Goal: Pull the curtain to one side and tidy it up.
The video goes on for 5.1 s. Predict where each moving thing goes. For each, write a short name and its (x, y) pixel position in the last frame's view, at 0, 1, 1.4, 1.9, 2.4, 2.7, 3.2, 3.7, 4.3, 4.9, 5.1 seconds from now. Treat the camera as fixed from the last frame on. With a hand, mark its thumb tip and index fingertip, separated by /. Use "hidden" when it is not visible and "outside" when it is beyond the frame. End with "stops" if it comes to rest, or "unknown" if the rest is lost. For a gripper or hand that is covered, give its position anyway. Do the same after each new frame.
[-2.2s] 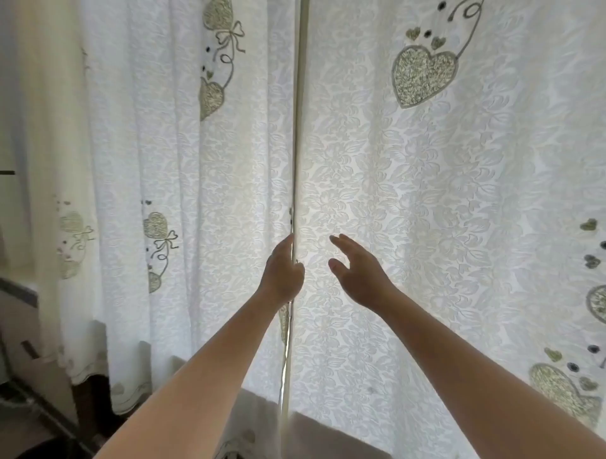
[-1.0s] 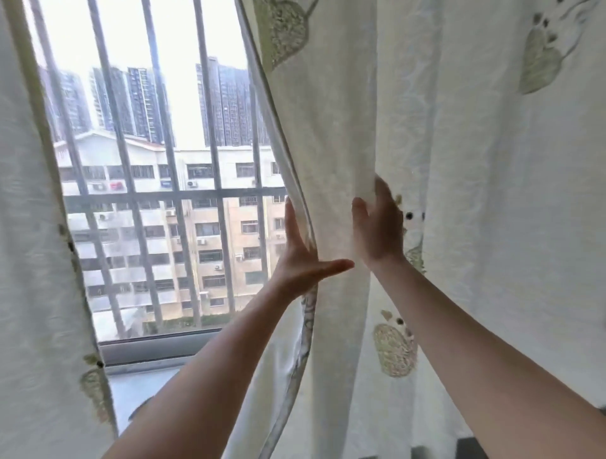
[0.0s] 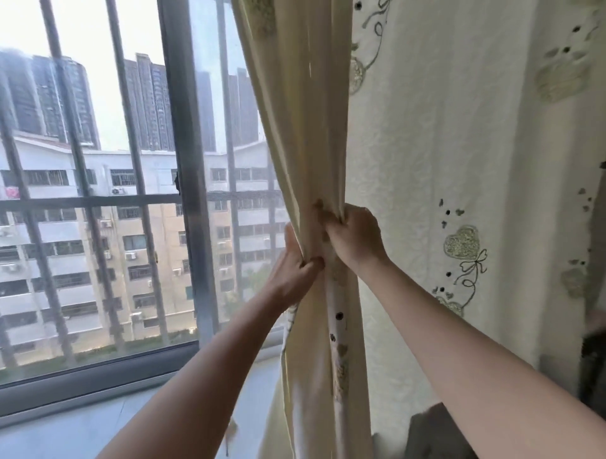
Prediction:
white curtain with embroidered hearts: (398, 218) (485, 198) (503, 189) (519, 197) (530, 187) (533, 187) (537, 196) (566, 189) (600, 183) outside outside
left hand: (320, 259)/(312, 222) (421, 221)/(413, 202) (496, 233)/(475, 193) (473, 227)/(476, 189) (492, 226)/(496, 190) (538, 222)/(520, 191) (506, 217)/(506, 188) (544, 213)/(552, 197) (605, 204)/(587, 179) outside outside/(601, 194)
right hand: (317, 201)/(324, 231) (459, 219)/(484, 187) (475, 214)/(473, 214) (529, 206)/(576, 184) (515, 188)/(518, 181) (517, 189)/(518, 195) (567, 187)/outside (549, 174)/(558, 162) (605, 161)/(601, 134) outside outside

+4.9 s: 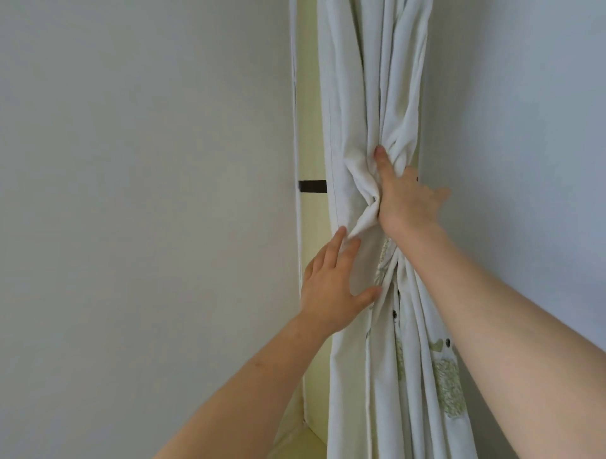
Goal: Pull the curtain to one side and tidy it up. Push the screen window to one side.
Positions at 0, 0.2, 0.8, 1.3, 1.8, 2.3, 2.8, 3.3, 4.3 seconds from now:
white curtain with embroidered hearts: (374, 222) (366, 228) (316, 300) (141, 372) (141, 372) hidden hidden hidden hidden
left hand: (379, 285)/(356, 234) (366, 292)/(348, 241) (265, 359)/(263, 293) outside outside outside outside unknown
right hand: (382, 192)/(383, 146) (378, 190)/(380, 152) (289, 211)/(341, 155) outside outside outside outside unknown

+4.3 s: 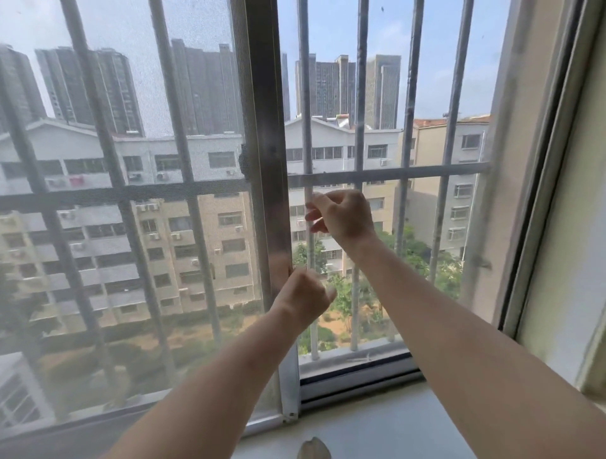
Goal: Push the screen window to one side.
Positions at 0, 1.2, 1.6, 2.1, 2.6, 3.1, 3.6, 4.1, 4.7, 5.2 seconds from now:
metal-framed sliding mesh screen: (137, 208) (246, 210) stops
sliding glass window pane: (398, 189) (372, 186) (371, 183) (368, 189) (362, 181) (363, 181) (359, 188) (354, 194) (344, 192) (311, 197)
left hand: (303, 292)/(316, 290) (428, 293)/(459, 251) (427, 290)/(457, 252) (423, 291)/(450, 251) (468, 266)/(489, 237) (469, 281)/(505, 241) (460, 276)/(498, 237) (447, 287)/(482, 245) (420, 289)/(442, 253) (370, 281)/(417, 259)
right hand: (315, 193)/(308, 209) (455, 175)/(494, 168) (451, 172)/(489, 170) (445, 174)/(481, 173) (522, 181)/(523, 180) (529, 188)/(548, 179) (480, 149)/(511, 136) (459, 152)/(491, 138) (504, 173)/(487, 194) (439, 178)/(444, 202)

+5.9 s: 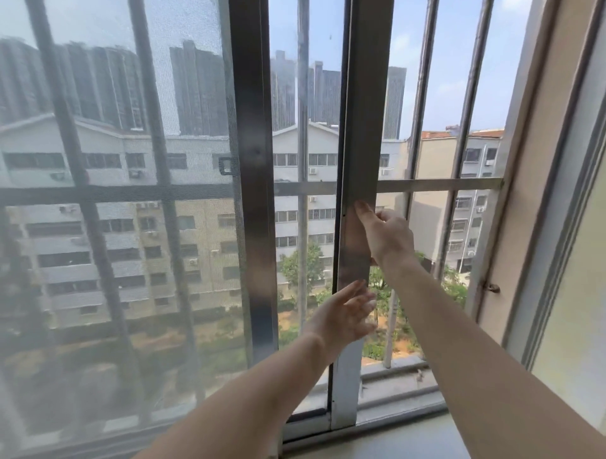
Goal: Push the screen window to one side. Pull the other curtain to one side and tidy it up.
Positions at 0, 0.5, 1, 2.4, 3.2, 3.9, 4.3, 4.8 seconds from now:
metal-framed sliding mesh screen: (133, 208) (133, 208) (15, 240) outside outside hidden hidden hidden
sliding glass window pane: (294, 199) (152, 214) (115, 226) (115, 226) hidden hidden hidden hidden
left hand: (341, 345)/(381, 320) (309, 335)/(316, 310) (256, 346)/(277, 327) unknown
right hand: (359, 196)/(367, 225) (286, 191)/(282, 243) (265, 208)/(264, 230) unknown

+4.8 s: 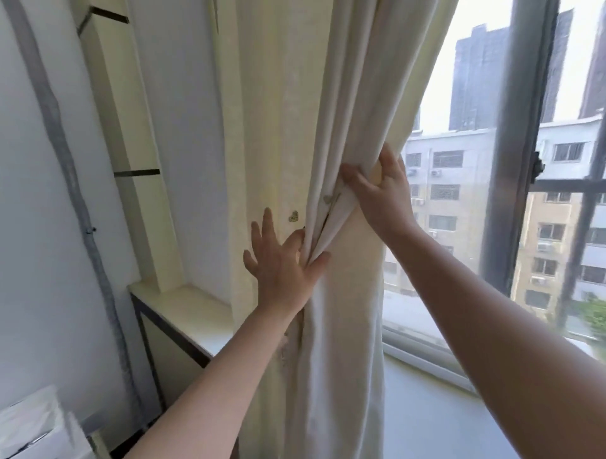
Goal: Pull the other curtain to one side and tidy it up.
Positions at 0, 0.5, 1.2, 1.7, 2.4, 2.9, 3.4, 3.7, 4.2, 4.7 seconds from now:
white curtain with embroidered hearts: (317, 208) (255, 199) (185, 199) (155, 191) (143, 185) (124, 179) (106, 182) stops
left hand: (326, 254)/(310, 242) (264, 234)/(213, 191) (201, 222)/(188, 192) (177, 220)/(171, 200) (177, 214)/(175, 200) (158, 207)/(151, 188) (135, 208)/(128, 191) (126, 206)/(121, 189) (123, 202)/(115, 187) (112, 200)/(106, 185)
right hand: (345, 165)/(357, 137) (281, 174)/(284, 180) (213, 178)/(260, 150) (184, 180)/(194, 177) (154, 164)/(189, 147) (144, 169)/(147, 143) (122, 173)/(119, 149) (116, 173)/(112, 150) (110, 172)/(102, 149) (102, 170)/(93, 149)

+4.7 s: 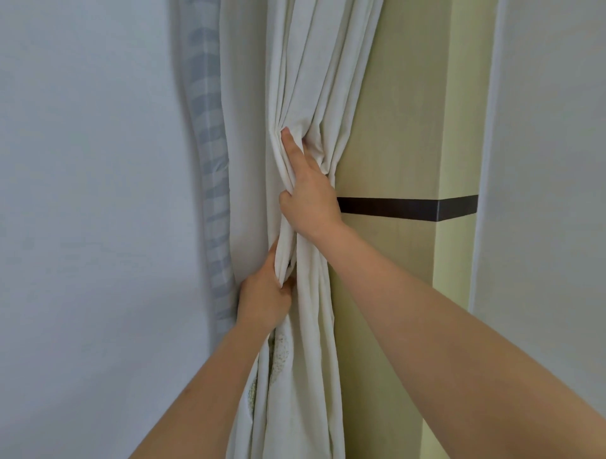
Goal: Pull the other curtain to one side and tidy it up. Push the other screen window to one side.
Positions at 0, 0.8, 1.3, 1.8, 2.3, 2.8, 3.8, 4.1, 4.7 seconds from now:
white curtain with embroidered hearts: (301, 237) (411, 356) hidden hidden hidden hidden hidden hidden hidden
left hand: (291, 272)/(283, 231) (358, 370)/(337, 282) outside unknown
right hand: (290, 192)/(286, 126) (397, 258)/(450, 159) unknown

